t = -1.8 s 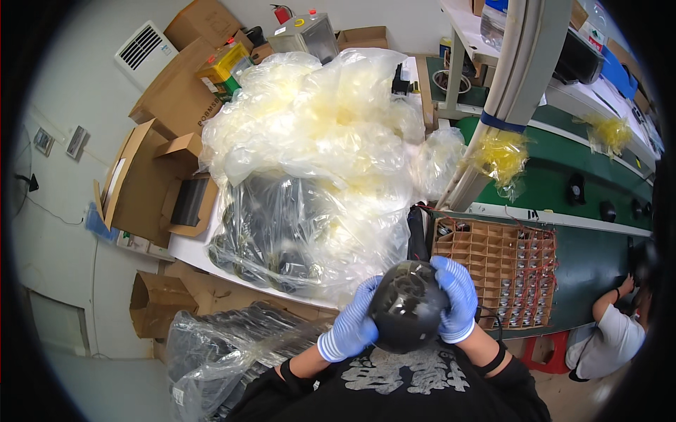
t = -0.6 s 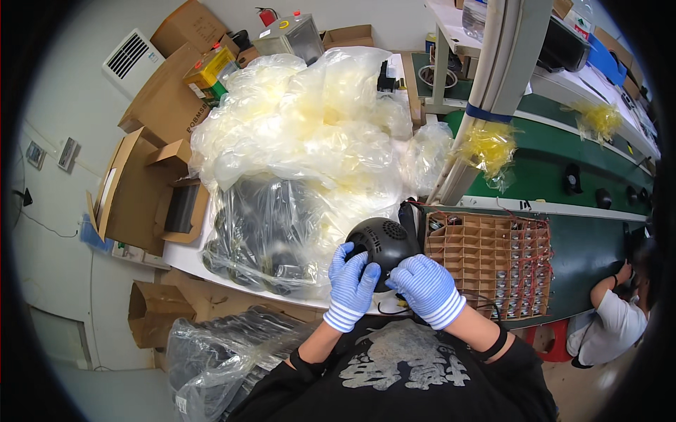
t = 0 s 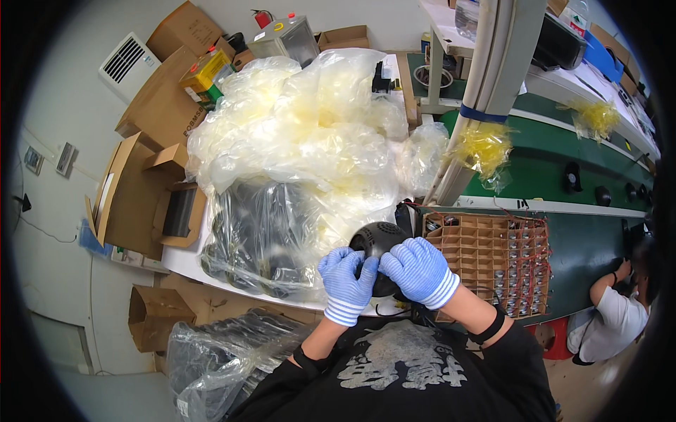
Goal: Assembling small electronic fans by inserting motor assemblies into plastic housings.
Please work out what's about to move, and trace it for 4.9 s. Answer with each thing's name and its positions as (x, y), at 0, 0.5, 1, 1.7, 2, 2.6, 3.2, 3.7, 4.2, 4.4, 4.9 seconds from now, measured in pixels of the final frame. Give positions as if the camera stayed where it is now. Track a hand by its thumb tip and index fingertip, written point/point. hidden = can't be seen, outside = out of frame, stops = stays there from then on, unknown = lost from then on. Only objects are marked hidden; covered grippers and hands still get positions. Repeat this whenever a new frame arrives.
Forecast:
black plastic housing half: (380, 248) (364, 221) (377, 226) (394, 259) (397, 249) (385, 239) (391, 225) (352, 215) (383, 249) (439, 247) (522, 218)
black housing half with grille: (380, 269) (365, 249) (380, 261) (408, 291) (407, 283) (392, 276) (397, 261) (388, 265) (404, 281) (395, 262) (388, 264)
strip of clear yellowish tape: (378, 272) (448, 215) (496, 168) hidden hidden hidden hidden hidden hidden hidden hidden
strip of clear yellowish tape: hidden hidden hidden (407, 236) (409, 256) (396, 269) (382, 293) (492, 157) hidden hidden hidden
left hand: (374, 260)/(361, 258) (348, 227)/(351, 238) (351, 232)/(362, 236) (405, 321)/(388, 292) (365, 272)/(385, 250) (368, 253)/(381, 245) (378, 236)/(382, 236) (378, 247)/(374, 234) (414, 290)/(401, 268) (424, 303)/(399, 293) (405, 293)/(385, 293)
right hand: (393, 273)/(389, 262) (378, 326)/(374, 323) (503, 161)/(514, 169) (439, 286)/(401, 258) (390, 311)/(409, 248) (409, 297)/(433, 248) (389, 331)/(385, 327) (496, 155)/(509, 156) (394, 299)/(417, 218) (465, 266)/(444, 224) (530, 227)/(512, 217)

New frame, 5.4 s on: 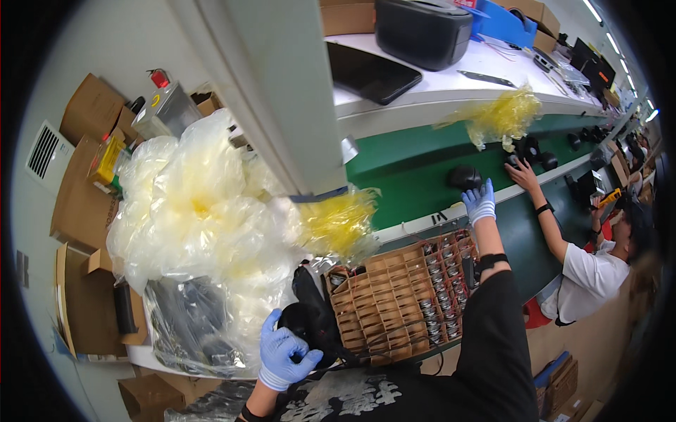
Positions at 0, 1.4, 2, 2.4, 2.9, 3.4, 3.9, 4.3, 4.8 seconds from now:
black plastic housing half: (465, 177) (471, 195) stops
black housing half with grille: (304, 327) (307, 374) (307, 367) (307, 368) (309, 365) (300, 358) (277, 349) (287, 358) (320, 364)
small metal motor with red wires: hidden hidden (448, 299) (414, 314) (373, 285) (383, 286) outside (315, 412) (312, 373)
left hand: (319, 349)/(302, 354) (285, 368)/(321, 349) (285, 362)/(315, 345) (285, 364)/(314, 346) (287, 362)/(314, 342) (268, 351)/(309, 334) (241, 343)/(291, 325) (248, 349)/(304, 334) (287, 352)/(318, 340)
right hand: (487, 181)/(476, 183) (385, 312)/(390, 300) (447, 291)/(447, 292) (432, 304)/(433, 301) (403, 292)/(411, 274) (372, 296)/(386, 278) outside outside/(318, 412) (323, 385)/(312, 377)

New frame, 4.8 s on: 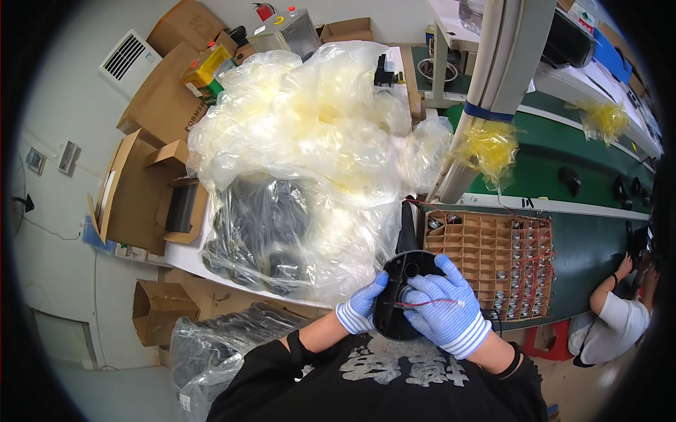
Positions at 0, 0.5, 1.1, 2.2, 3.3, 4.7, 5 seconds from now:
black housing half with grille: (407, 295) (414, 280) (446, 252) (460, 239) (554, 171) (567, 171) (567, 171)
small metal motor with red wires: (410, 296) (409, 291) (418, 281) (426, 273) hidden hidden hidden
black plastic housing half: hidden hidden hidden hidden hidden (304, 228) (337, 242)
black housing half with grille: hidden hidden hidden hidden hidden (310, 234) (341, 257)
left hand: (382, 273)/(411, 271) (383, 267)/(412, 266) (396, 252)/(429, 260) (400, 250)/(429, 258) (339, 257)/(346, 258) (331, 241)/(318, 226) (354, 268)/(342, 253)
right hand: (413, 314)/(410, 299) (412, 309)/(411, 294) (450, 263)/(460, 244) (434, 289)/(442, 272) (558, 177)/(551, 174) (506, 225)/(503, 219) (441, 267)/(437, 251)

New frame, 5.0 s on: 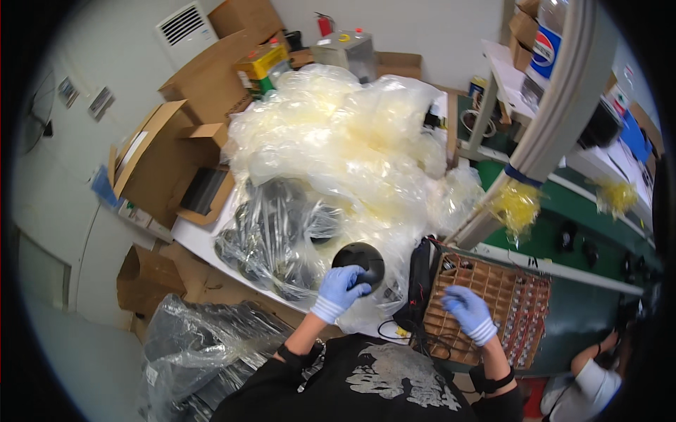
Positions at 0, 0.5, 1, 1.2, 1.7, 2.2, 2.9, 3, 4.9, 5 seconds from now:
black plastic housing half: (359, 262) (425, 284) (446, 321) (437, 311) (431, 279) (427, 262) (433, 322) (432, 327) (583, 196) (583, 196)
black housing half with grille: (359, 276) (417, 303) (417, 336) (418, 329) (421, 300) (418, 285) (431, 301) (429, 306) stops
strip of clear yellowish tape: hidden (429, 275) (423, 326) (421, 302) hidden hidden hidden hidden (463, 286) (463, 286)
left hand: (369, 289)/(361, 273) (411, 343)/(423, 337) (407, 313)/(428, 297) (410, 294)/(419, 285) (423, 300)/(411, 273) (414, 265)/(405, 250) (420, 314)/(418, 289) (419, 315)/(420, 295) (401, 258)/(407, 283) (403, 258)/(407, 284)
right hand: (450, 303)/(448, 289) (422, 329)/(455, 277) (442, 345)/(447, 294) (446, 319)/(454, 294) (444, 302)/(450, 292) (483, 293)/(489, 287) (463, 330)/(467, 307) (447, 343)/(452, 309) (502, 292)/(503, 273) (488, 304)/(492, 277)

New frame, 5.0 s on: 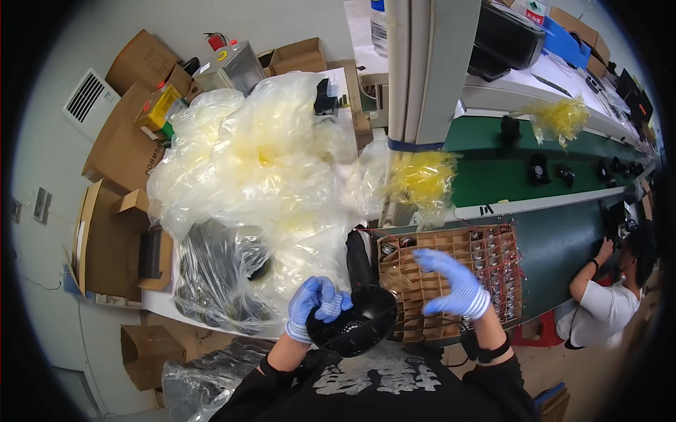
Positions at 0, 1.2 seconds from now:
black housing half with grille: (353, 320) (309, 331)
strip of clear yellowish tape: (395, 279) (446, 192)
left hand: (311, 277)/(324, 302) (286, 349)/(301, 342)
right hand: (430, 288)/(426, 258) (432, 210)/(449, 195)

